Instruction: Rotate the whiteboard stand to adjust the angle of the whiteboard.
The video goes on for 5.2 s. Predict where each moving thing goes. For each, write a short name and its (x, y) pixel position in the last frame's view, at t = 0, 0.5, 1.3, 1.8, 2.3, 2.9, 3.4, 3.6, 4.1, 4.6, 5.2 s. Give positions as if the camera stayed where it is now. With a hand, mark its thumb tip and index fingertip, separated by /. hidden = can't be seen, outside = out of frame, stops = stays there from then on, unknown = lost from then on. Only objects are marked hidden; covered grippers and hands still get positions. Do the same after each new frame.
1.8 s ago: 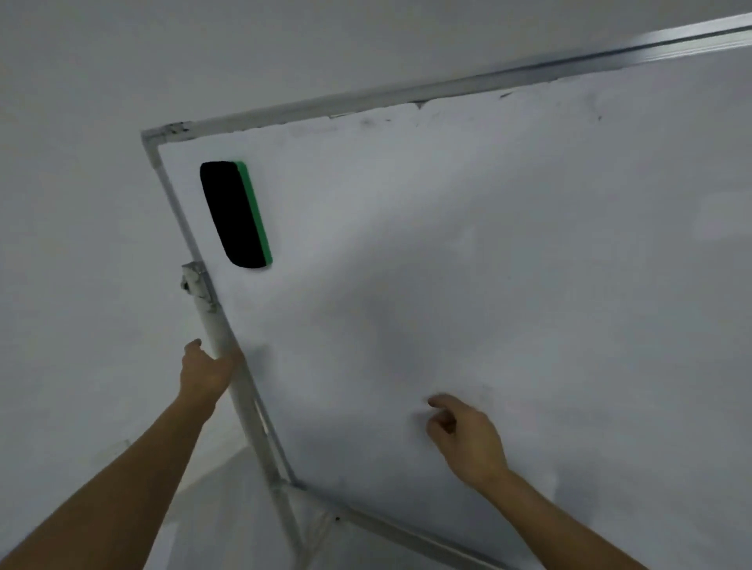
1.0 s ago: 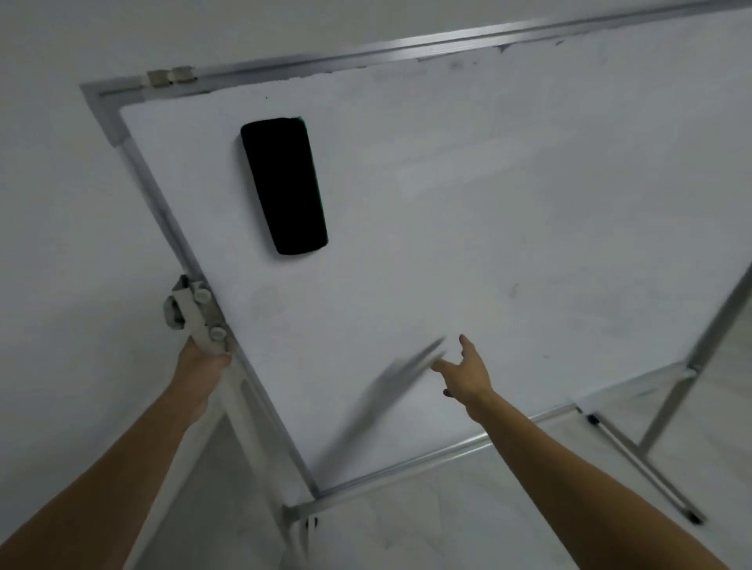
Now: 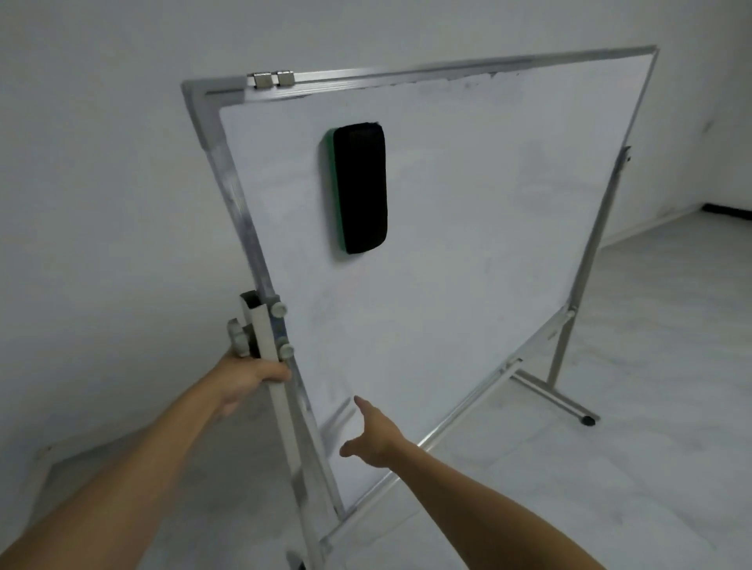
whiteboard on wheeled stand: (444, 259) (509, 222) (582, 194) (627, 178) (667, 169) (724, 157) (751, 146) outside outside outside outside
left hand: (288, 376)/(291, 359) (392, 283)/(396, 270) (503, 193)/(492, 190) (558, 172)/(548, 170) (618, 159)/(612, 156) (692, 142)/(689, 141) (731, 133)/(726, 133) (742, 129)/(738, 129) outside outside outside
right hand: (340, 449)/(359, 396) (364, 352)/(389, 338) (469, 275)/(493, 263) (523, 248)/(548, 225) (582, 226)/(603, 209) (656, 203)/(670, 187) (697, 187)/(709, 174) (709, 181)/(720, 169) (733, 169)/(744, 157) (751, 160)/outside outside

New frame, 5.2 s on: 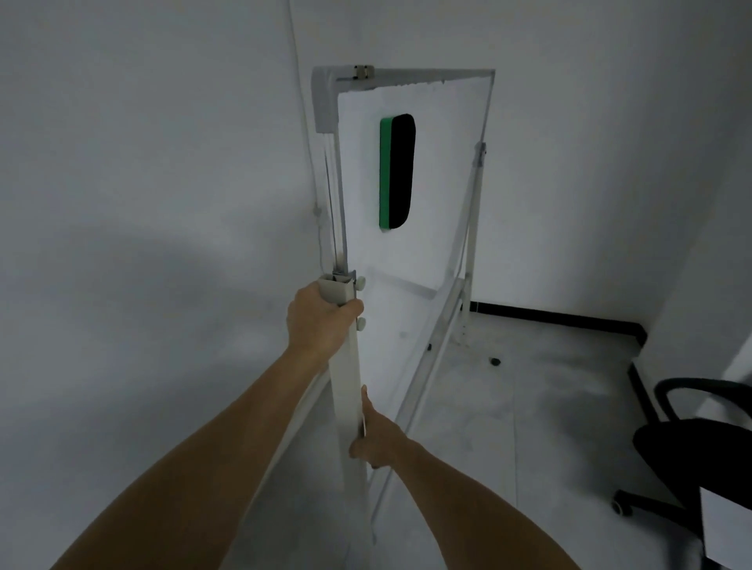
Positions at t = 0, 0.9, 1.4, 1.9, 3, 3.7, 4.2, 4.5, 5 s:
whiteboard on wheeled stand: (417, 241) (451, 183) (337, 235) (337, 235) (351, 200) (350, 218) (350, 218) (350, 218) (338, 225)
left hand: (364, 303)/(353, 287) (380, 219)/(368, 191) (479, 222)/(474, 213) (481, 188)/(479, 180) (445, 172)/(443, 155) (419, 188)/(411, 181) (403, 222)/(393, 222) (373, 239)/(360, 247) (307, 221)/(281, 252)
right hand: (350, 452)/(364, 382) (431, 329)/(426, 313) (522, 276)/(518, 269) (521, 215)/(522, 213) (460, 171)/(459, 171) (432, 203)/(438, 203) (413, 226)/(415, 231) (398, 238)/(400, 247) (352, 245)/(357, 255)

